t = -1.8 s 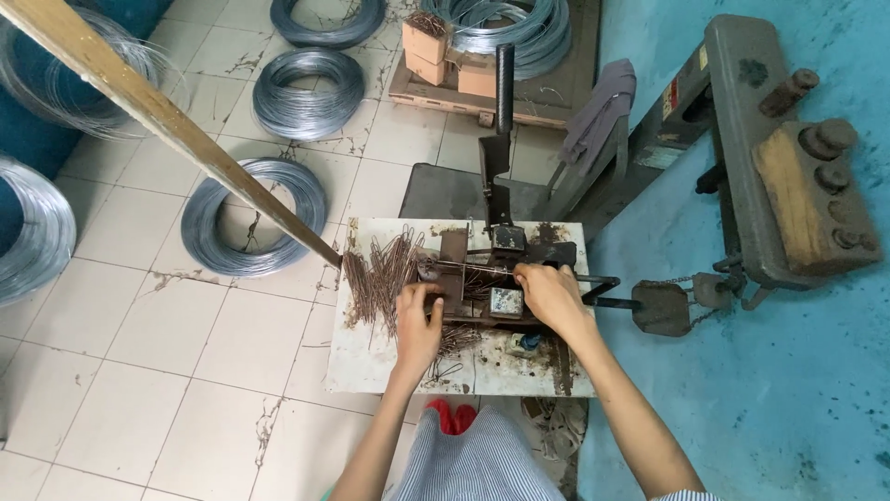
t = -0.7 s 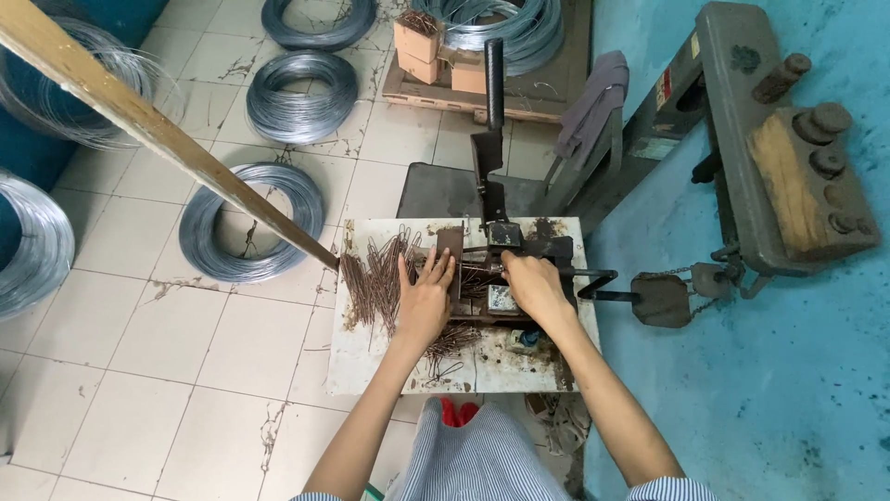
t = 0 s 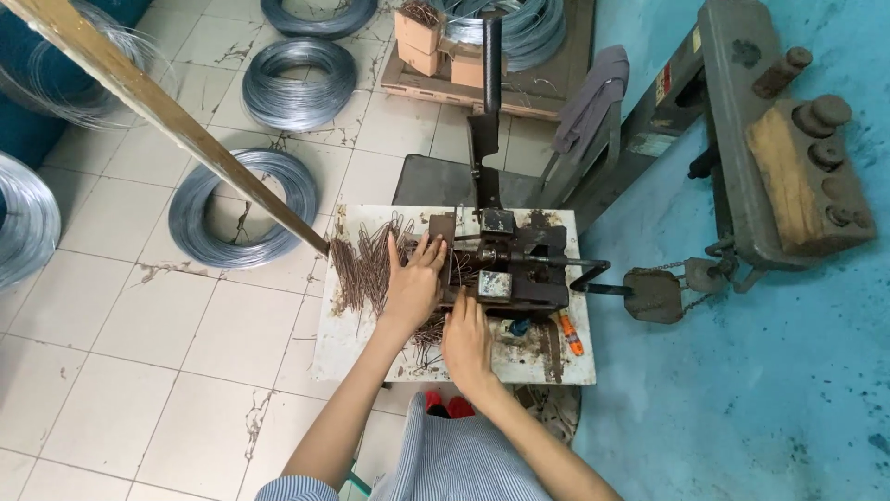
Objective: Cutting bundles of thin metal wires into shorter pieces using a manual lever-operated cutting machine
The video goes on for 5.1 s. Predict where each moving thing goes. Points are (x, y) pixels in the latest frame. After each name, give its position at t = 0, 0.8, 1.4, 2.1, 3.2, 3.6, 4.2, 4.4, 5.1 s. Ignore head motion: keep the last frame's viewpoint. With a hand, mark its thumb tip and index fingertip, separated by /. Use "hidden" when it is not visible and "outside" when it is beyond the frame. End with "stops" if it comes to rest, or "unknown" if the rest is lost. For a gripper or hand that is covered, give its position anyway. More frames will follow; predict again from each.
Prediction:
black metal crank handle: (591, 274) (591, 274) (592, 276) (587, 276) (572, 240) (576, 227) (584, 215) (598, 214) (574, 245)
left hand: (433, 287)/(444, 248) (456, 279)/(444, 243) stops
right hand: (451, 315)/(459, 292) (443, 333)/(447, 296) (580, 278)/(606, 262) (585, 259)/(587, 263) (572, 249)/(573, 250) (581, 249)/(578, 245) (581, 249)/(580, 235) (578, 250)/(578, 229) (578, 252)/(568, 268)

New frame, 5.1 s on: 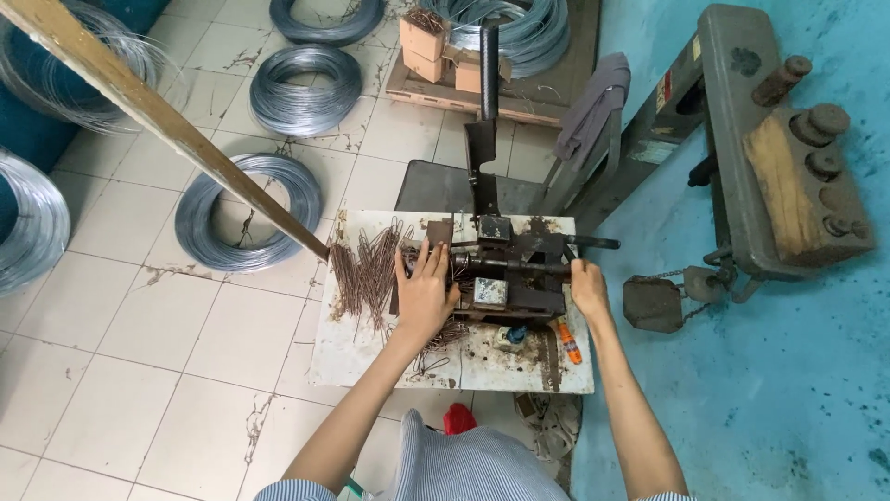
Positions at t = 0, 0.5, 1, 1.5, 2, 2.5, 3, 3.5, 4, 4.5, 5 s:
black machine lever: (487, 120) (487, 120) (489, 123) (495, 263) (495, 311) (496, 296) (494, 288) (493, 286) (493, 280) stops
black metal crank handle: (574, 253) (579, 296) (580, 278) (580, 285) (580, 286) (580, 283) (575, 288) (577, 319) (604, 281) (594, 233) (576, 272)
left hand: (454, 287)/(447, 251) (477, 151)/(448, 125) (521, 84)/(502, 76) (548, 274)/(535, 276) (537, 376)/(524, 357) (574, 339)/(556, 298) (554, 343)/(546, 308) (550, 342)/(543, 313) (552, 346)/(541, 323) (553, 343)/(546, 316) (552, 340)/(544, 315)
right hand: (578, 261)/(569, 276) (565, 254)/(568, 250) (564, 251)/(567, 251) (569, 255)/(569, 257) (571, 258)/(569, 259) (570, 258)/(572, 259) (579, 310)/(578, 291) (588, 376)/(589, 358) (647, 302)/(646, 290) (613, 212)/(640, 174) (575, 295)/(576, 260)

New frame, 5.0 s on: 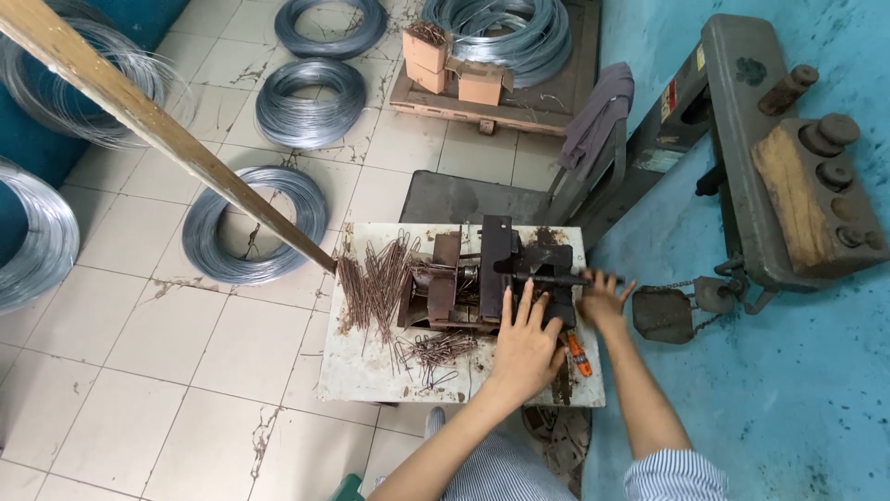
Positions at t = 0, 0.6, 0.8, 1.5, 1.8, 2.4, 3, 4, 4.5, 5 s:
black metal crank handle: (584, 280) (587, 327) (595, 329) (611, 247) (595, 238) (581, 265) (580, 311) (606, 242) (590, 241) (577, 252)
right hand: (584, 303)/(584, 268) (599, 379)/(596, 363) (619, 389)/(617, 371) (653, 225)/(663, 214) (611, 218)/(620, 192) (585, 270)/(587, 237) (584, 354)/(581, 341) (642, 216)/(646, 190) (597, 242)/(610, 189) (597, 268)/(595, 218)

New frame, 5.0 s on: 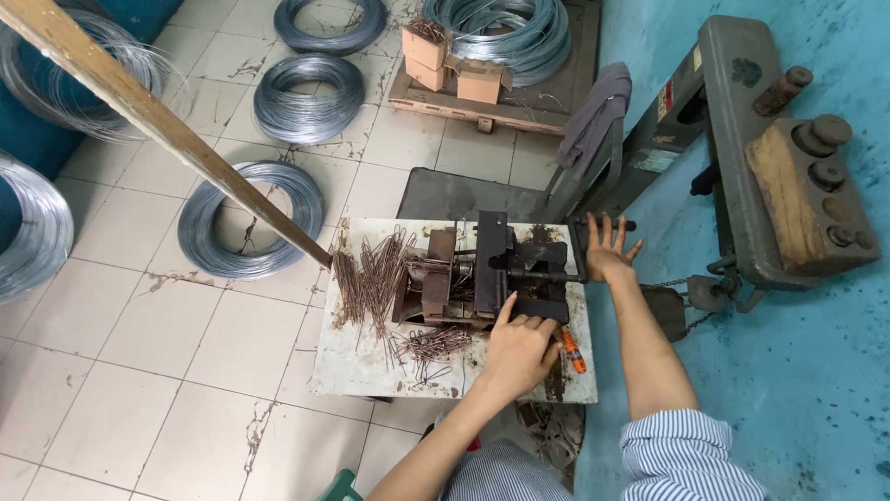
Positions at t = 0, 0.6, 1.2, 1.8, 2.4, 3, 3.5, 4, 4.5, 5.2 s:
black metal crank handle: (574, 250) (580, 319) (611, 265) (593, 231) (578, 264) (580, 321) (609, 300) (607, 258) (605, 239) (606, 241)
left hand: (559, 346)/(551, 330) (556, 337)/(544, 334) (559, 345)/(549, 334) (561, 335)/(554, 323) (556, 327)/(549, 317) (545, 326)/(540, 313) (532, 352)/(543, 322) (529, 354)/(545, 327) (518, 347)/(541, 322) (527, 340)/(550, 320)
right hand: (593, 266)/(593, 216) (595, 365)/(574, 345) (651, 269)/(651, 258) (603, 216)/(624, 172) (592, 276)/(580, 241) (597, 375)/(587, 355) (664, 340)/(647, 315) (659, 258)/(658, 248) (651, 218)/(660, 214) (652, 219)/(665, 209)

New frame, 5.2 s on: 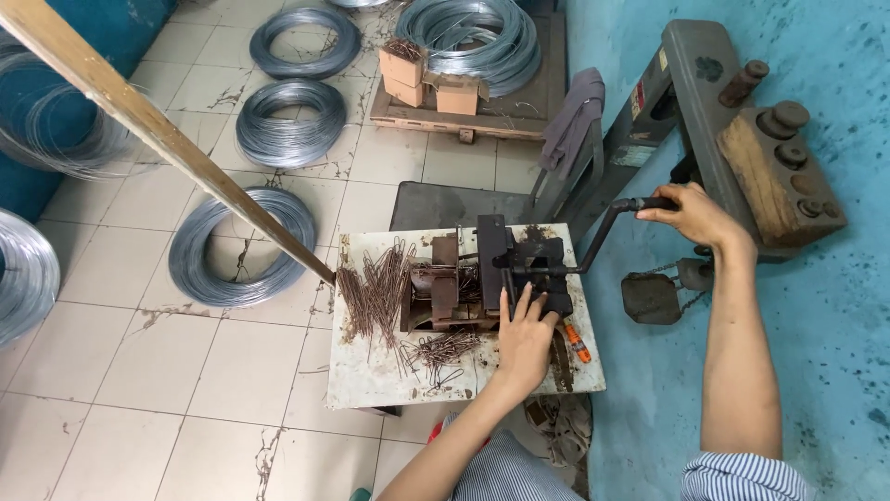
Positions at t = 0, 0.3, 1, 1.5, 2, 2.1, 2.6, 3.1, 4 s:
black metal crank handle: (598, 238) (598, 239) (598, 236) (596, 241) (594, 233) (589, 230) (576, 239) (578, 298) (604, 265)
left hand: (535, 339)/(555, 318) (541, 358)/(567, 327) (566, 370)/(541, 373) (558, 370)/(549, 362) (557, 387)/(544, 365) (558, 385)/(547, 363) (571, 368)/(554, 360) (573, 358)/(553, 351) (563, 363)/(552, 355)
right hand: (639, 214)/(649, 203) (634, 219)/(651, 219) (630, 218)/(652, 213) (627, 218)/(651, 212) (629, 197)/(653, 185) (622, 196)/(647, 176) (613, 232)/(606, 193) (592, 340)/(593, 329) (667, 266)/(672, 266)

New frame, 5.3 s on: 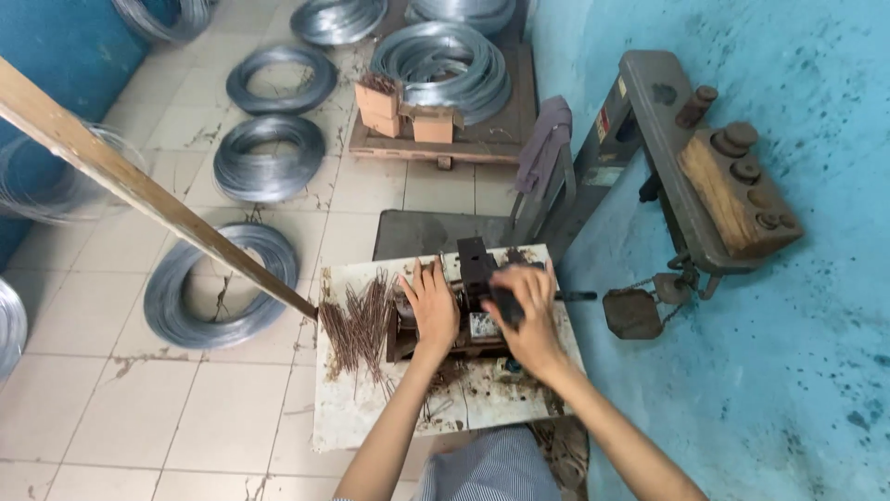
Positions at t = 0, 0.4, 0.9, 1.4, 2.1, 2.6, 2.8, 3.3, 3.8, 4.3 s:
black machine lever: (494, 289) (465, 182) (458, 168) stops
black metal crank handle: (559, 295) (559, 295) (559, 295) (571, 302) (583, 303) (567, 308) stops
left hand: (447, 287)/(438, 261) (445, 292)/(437, 260) (442, 292)/(437, 261) (434, 286)/(441, 262) (430, 291)/(442, 265) (433, 295)/(438, 265) (380, 316)/(377, 292) (361, 375)/(350, 363) (364, 359)/(361, 357) (367, 338)/(365, 337)
right hand: (481, 304)/(491, 285) (454, 164)/(475, 148) (455, 168)/(464, 157) (569, 266)/(563, 274) (589, 280)/(576, 288) (524, 267)/(526, 265) (446, 308)/(444, 310) (421, 343)/(416, 331) stops

